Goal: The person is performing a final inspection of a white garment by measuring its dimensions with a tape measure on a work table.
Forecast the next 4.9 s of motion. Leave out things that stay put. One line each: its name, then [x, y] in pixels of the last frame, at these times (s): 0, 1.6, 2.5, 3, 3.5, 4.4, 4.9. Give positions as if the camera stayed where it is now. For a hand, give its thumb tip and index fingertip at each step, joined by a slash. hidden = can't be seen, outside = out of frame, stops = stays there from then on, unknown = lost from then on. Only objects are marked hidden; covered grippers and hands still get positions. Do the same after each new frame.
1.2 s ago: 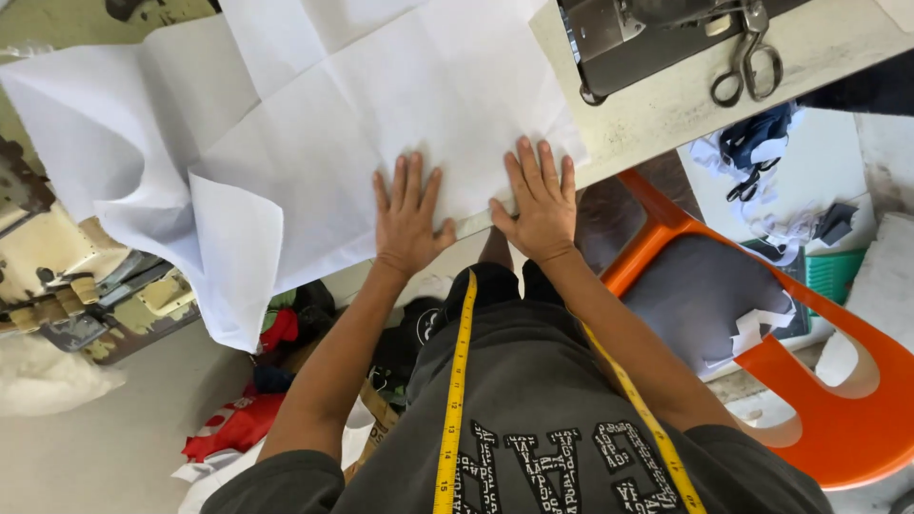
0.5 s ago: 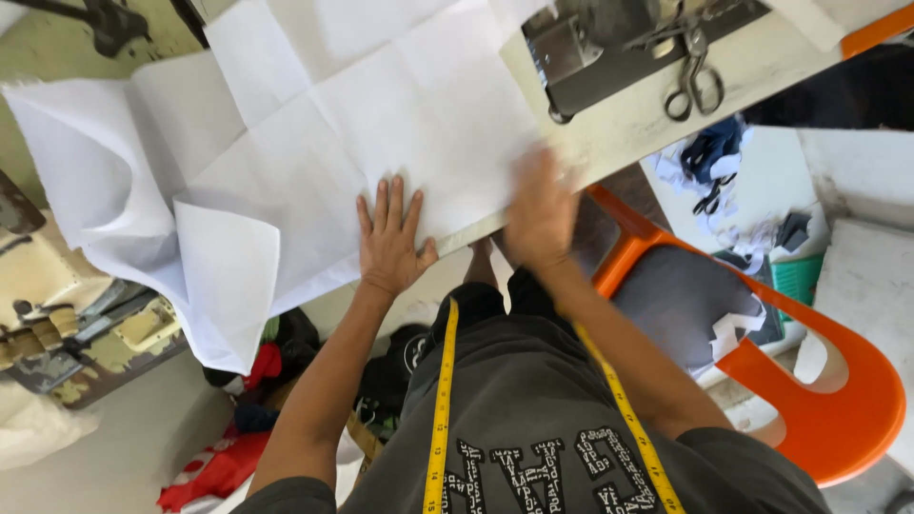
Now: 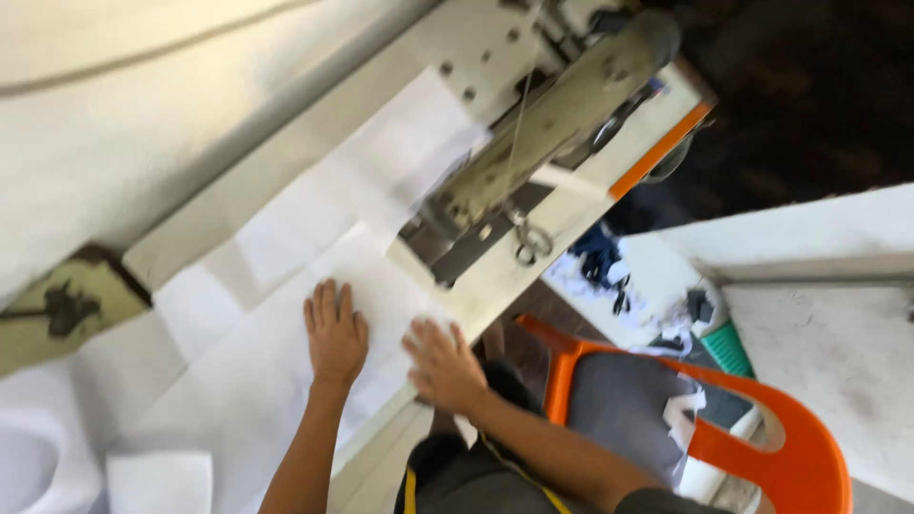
white fabric garment: [257, 336] [259, 328] [262, 345] [265, 353] [272, 357] [266, 354] [254, 354]
left hand: [356, 320]/[346, 289] [372, 296]/[346, 265] [366, 305]/[335, 275] [371, 305]/[335, 281] [371, 305]/[340, 287] [344, 306]/[327, 311] [352, 307]/[331, 309]

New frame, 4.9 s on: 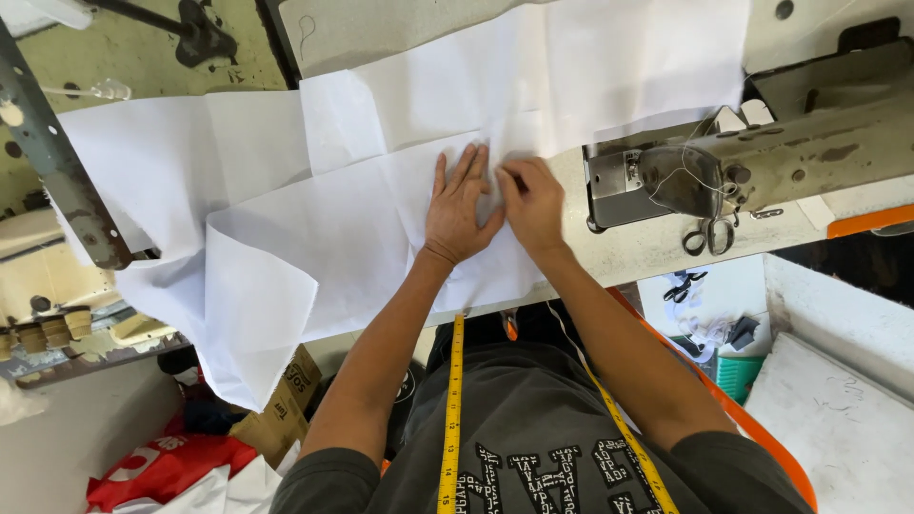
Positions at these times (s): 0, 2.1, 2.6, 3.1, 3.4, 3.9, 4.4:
yellow tape measure: [453, 411] outside outside outside outside outside outside
left hand: [507, 203]/[486, 194] [343, 375]/[343, 374] [534, 381]/[536, 374] [475, 340]/[488, 330] [376, 306]/[392, 314] [575, 431]/[576, 387] [711, 503]/[716, 490]

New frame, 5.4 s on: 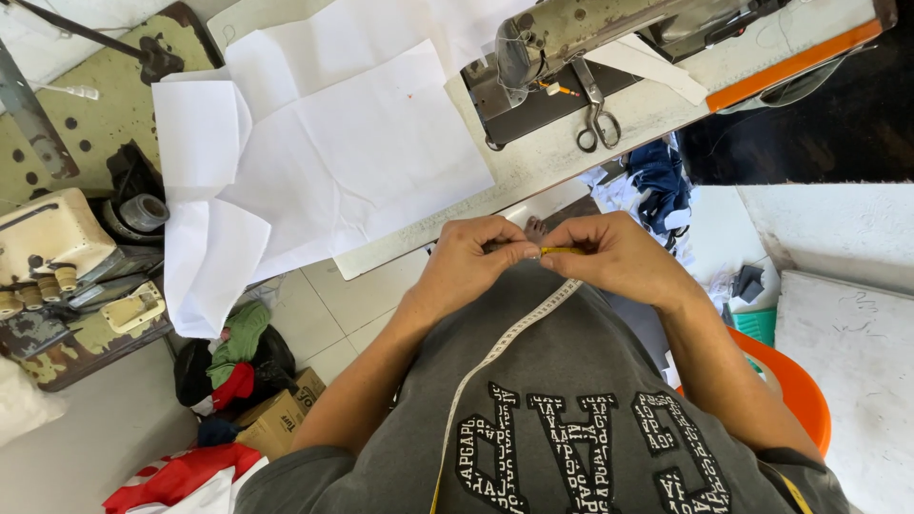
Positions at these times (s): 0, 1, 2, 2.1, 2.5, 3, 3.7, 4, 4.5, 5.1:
yellow tape measure: [528, 317] [523, 322] [544, 326] [544, 327] [547, 328] [562, 334] [554, 352] [545, 348] [545, 335] [543, 339]
left hand: [538, 247]/[529, 246] [534, 247]/[530, 247] [464, 255]/[467, 267] [465, 255]/[468, 266] [464, 256]/[468, 265] [460, 269]/[466, 275] [503, 253]/[502, 263] [512, 265]/[514, 268] [522, 259]/[527, 250] [515, 258]/[523, 261]
right hand: [547, 259]/[536, 258] [540, 258]/[534, 257] [575, 251]/[570, 251] [575, 253]/[572, 250] [575, 254]/[568, 252] [588, 252]/[588, 253] [525, 265]/[512, 258] [537, 269]/[520, 278] [545, 259]/[527, 262] [547, 260]/[529, 262]

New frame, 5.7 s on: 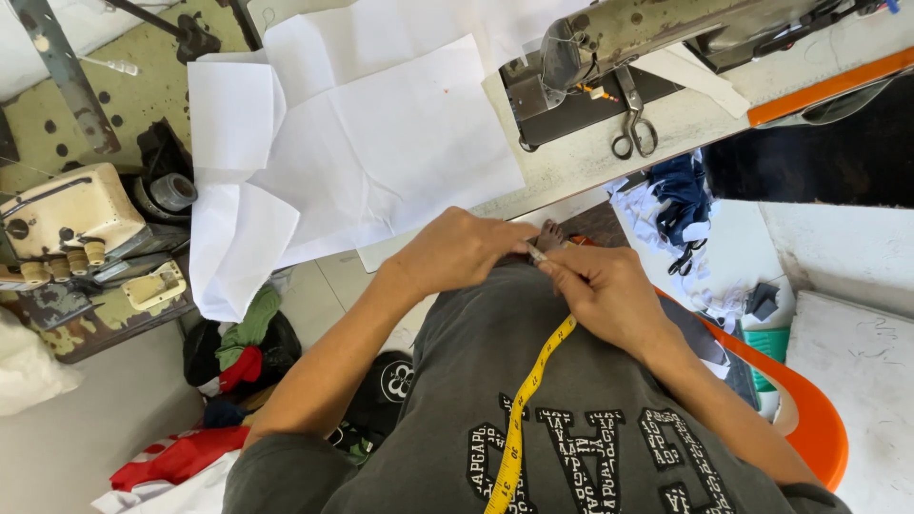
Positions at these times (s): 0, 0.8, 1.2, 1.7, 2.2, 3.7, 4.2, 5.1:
yellow tape measure: [546, 354] [517, 342] [497, 317] [476, 305] [480, 287] [474, 255] [482, 233] [469, 247]
yellow pencil: [603, 94] [603, 94] [603, 94] [603, 94] [603, 94] hidden hidden [563, 141]
left hand: [523, 255]/[534, 229] [482, 218]/[494, 215] [476, 224]/[490, 218] [484, 226]/[496, 221] [463, 139]/[461, 127] [507, 183]/[487, 146] stops
right hand: [551, 264]/[538, 262] [527, 230]/[519, 245] [536, 223]/[530, 228] [548, 224]/[543, 229] [519, 204]/[511, 212] unknown

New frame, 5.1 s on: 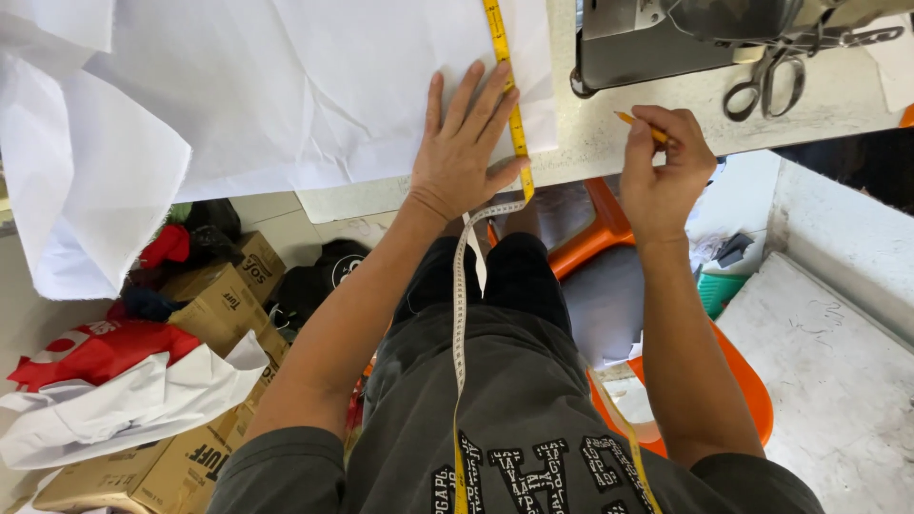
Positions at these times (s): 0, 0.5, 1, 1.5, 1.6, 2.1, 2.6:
yellow tape measure: [461, 250] [457, 243] [462, 249] [463, 243] [466, 242] [494, 254] [619, 326]
yellow pencil: [647, 130] [567, 151] [571, 160] [565, 197] [559, 194] [568, 208] [691, 283]
left hand: [534, 155]/[516, 87] [539, 162]/[515, 85] [541, 167]/[511, 82] [540, 166]/[512, 84] [541, 165]/[513, 82] [540, 166]/[522, 90] [459, 214]/[442, 206]
right hand: [640, 123]/[626, 113] [552, 148]/[548, 139] [558, 157]/[549, 154] [544, 198]/[539, 194] [536, 197]/[537, 203] [536, 200]/[536, 208] [625, 274]/[621, 271]

